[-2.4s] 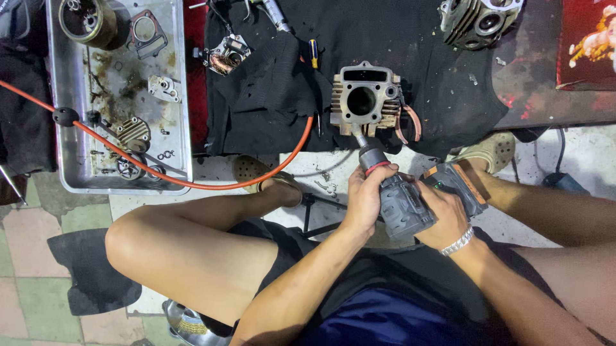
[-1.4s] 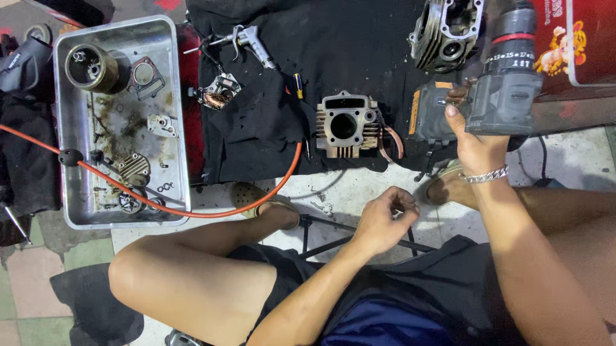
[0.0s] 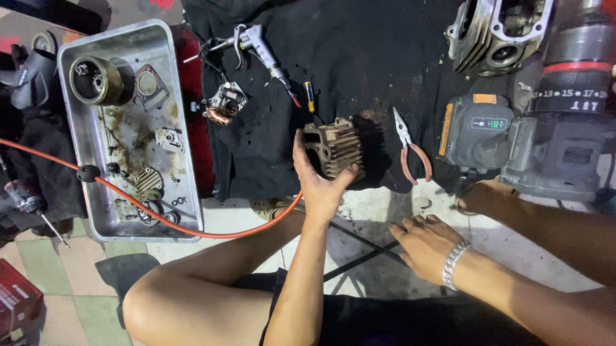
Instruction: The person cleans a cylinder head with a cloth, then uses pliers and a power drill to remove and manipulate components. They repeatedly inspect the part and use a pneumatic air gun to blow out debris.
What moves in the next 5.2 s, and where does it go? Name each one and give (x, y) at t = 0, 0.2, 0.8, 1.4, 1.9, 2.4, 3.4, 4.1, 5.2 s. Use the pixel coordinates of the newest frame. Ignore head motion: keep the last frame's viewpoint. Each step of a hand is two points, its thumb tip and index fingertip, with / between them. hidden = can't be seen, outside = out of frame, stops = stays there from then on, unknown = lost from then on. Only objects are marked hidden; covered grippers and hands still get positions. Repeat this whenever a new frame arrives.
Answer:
finned engine cylinder block: (332, 149) (331, 150) (331, 153) (334, 157) (344, 163) (351, 169) (352, 170) (358, 167) (350, 159)
left hand: (353, 168)/(297, 132) (353, 169)/(295, 133) (352, 171)/(295, 135) (360, 176)/(290, 140) (372, 184)/(303, 142) (372, 201)/(307, 148) (379, 197)/(311, 156) (386, 194)/(315, 152) (381, 188)/(308, 161)
right hand: (406, 257)/(395, 225) (404, 257)/(393, 226) (403, 262)/(393, 232) (404, 264)/(395, 236) (367, 185)/(389, 145) (363, 191)/(377, 146) (371, 191)/(376, 145) (377, 185)/(378, 142) (372, 190)/(382, 137)

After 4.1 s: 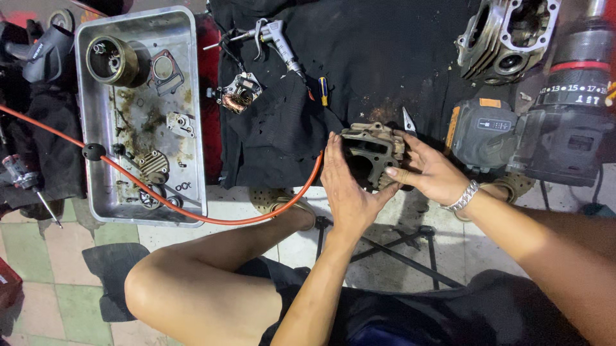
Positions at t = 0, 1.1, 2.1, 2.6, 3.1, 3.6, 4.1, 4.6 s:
finned engine cylinder block: (372, 156) (366, 146) (377, 138) (376, 147) (376, 164) (375, 167) (375, 169) (375, 172)
left hand: (398, 183)/(333, 137) (394, 177)/(324, 147) (347, 155)/(342, 143) (344, 167)/(340, 150) (358, 187)/(347, 154) (357, 189)/(346, 157) (356, 191)/(343, 156) (351, 196)/(341, 157)
right hand: (389, 174)/(390, 134) (385, 179)/(397, 127) (402, 172)/(407, 119) (391, 169)/(416, 113) (387, 202)/(406, 136) (387, 202)/(403, 140) (388, 204)/(403, 141) (390, 205)/(399, 145)

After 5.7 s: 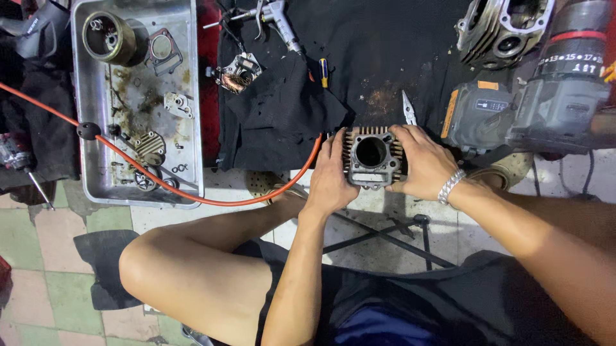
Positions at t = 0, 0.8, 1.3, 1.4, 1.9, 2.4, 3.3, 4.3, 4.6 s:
finned engine cylinder block: (372, 157) (379, 131) (379, 126) (375, 113) stops
orange-handled needle-nose pliers: (409, 111) (409, 111) (409, 111) (409, 111) (422, 141) (445, 109) (430, 90) (427, 82) (427, 82)
yellow-handled screwdriver: (324, 78) (324, 78) (324, 78) (324, 78) (324, 78) (324, 78) outside (430, 65) (430, 65)
small black rag: (286, 103) (286, 103) (286, 103) (286, 103) (273, 107) outside outside outside hidden
left hand: (357, 182)/(340, 126) (365, 154)/(347, 103) (353, 155)/(337, 104) (343, 153)/(330, 126) (304, 111)/(269, 84) (333, 6)/outside outside (303, 129)/(316, 113) (237, 122)/(233, 135)
right hand: (388, 187)/(394, 126) (397, 155)/(403, 97) (412, 158)/(429, 106) (412, 161)/(434, 110) (408, 148)/(414, 152) (420, 130)/(429, 123) (409, 122)/(435, 97) (380, 161)/(380, 118) (342, 181)/(335, 157)

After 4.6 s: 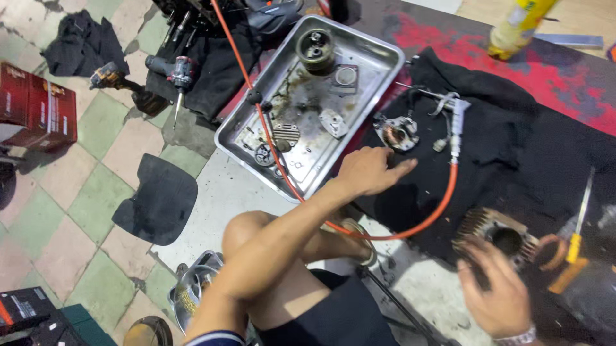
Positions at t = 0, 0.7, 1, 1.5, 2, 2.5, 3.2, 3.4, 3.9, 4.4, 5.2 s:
left hand: (408, 169)/(388, 172) (397, 197)/(393, 178) (398, 197)/(397, 178) (397, 201)/(399, 181) (395, 196)/(400, 180) (401, 183)/(402, 177) (411, 197)/(414, 183) (413, 198)/(416, 184) (418, 195)/(420, 185) (420, 199)/(423, 189) (432, 185)/(421, 181)
right hand: (461, 264)/(467, 243) (389, 212)/(395, 201) (391, 210)/(402, 202) (393, 207)/(406, 192) (392, 211)/(406, 199) (395, 208)/(401, 191) (394, 205)/(399, 190) (394, 204)/(399, 190) (381, 202)/(384, 192) (384, 202)/(390, 189) (480, 283)/(484, 281)

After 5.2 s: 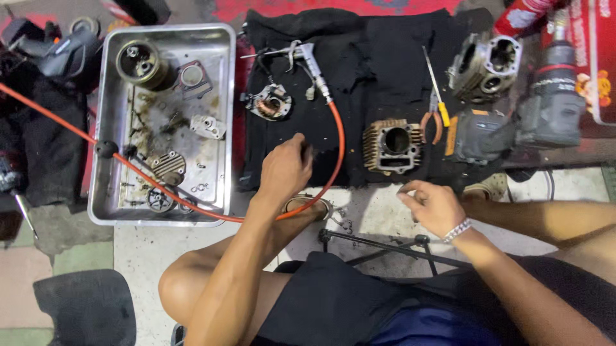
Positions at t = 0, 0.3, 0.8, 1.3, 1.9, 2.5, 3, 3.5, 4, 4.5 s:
grey cordless power drill: (544, 111) (544, 111) (544, 111) (557, 96) outside (615, 99) stops
finned engine cylinder block: (393, 146) (393, 146) (393, 146) (393, 146) (393, 146) (391, 147) (379, 165) (380, 162) (387, 156) (380, 154)
left hand: (312, 146)/(303, 148) (325, 170)/(322, 163) (370, 188)/(363, 164) (366, 184)/(357, 164) (369, 182)/(361, 164) (415, 177)/(378, 119) (389, 182)/(364, 143) (391, 185)/(364, 130) (386, 185)/(359, 126) (374, 177)/(349, 136)
right hand: (402, 199)/(405, 194) (415, 196)/(421, 198) (431, 187)/(438, 176) (475, 120)/(483, 110) (547, 117)/(563, 97) (463, 185)/(487, 163) (408, 192)/(410, 153) (395, 199)/(408, 148) (398, 193)/(416, 144) (397, 190)/(409, 153)

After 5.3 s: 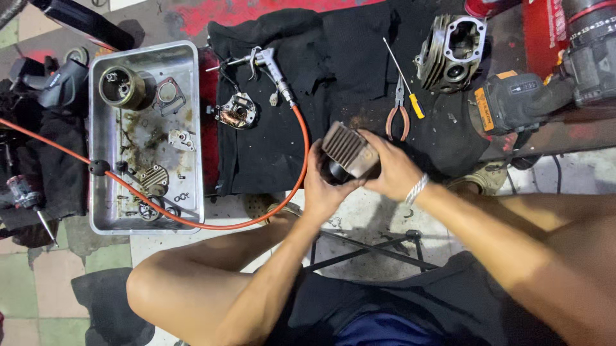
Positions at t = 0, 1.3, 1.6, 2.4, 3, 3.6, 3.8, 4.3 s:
grey cordless power drill: (573, 77) (608, 55) (421, 212) (398, 206) (387, 198) (390, 199) (392, 201) (386, 203)
finned engine cylinder block: (348, 152) (351, 146) (337, 141) stops
left hand: (364, 181)/(323, 138) (358, 170)/(353, 170) (394, 178)/(400, 176) (385, 176)/(392, 172) (378, 165)/(387, 165) (383, 164)/(387, 166) (384, 170)/(388, 170) (379, 171)/(384, 169)
right hand: (358, 182)/(363, 129) (543, 66)/(571, 42) (427, 219)/(439, 188) (399, 222)/(407, 182) (389, 211)/(397, 171) (389, 211)/(401, 172) (391, 214)/(404, 172) (387, 213)/(397, 173)

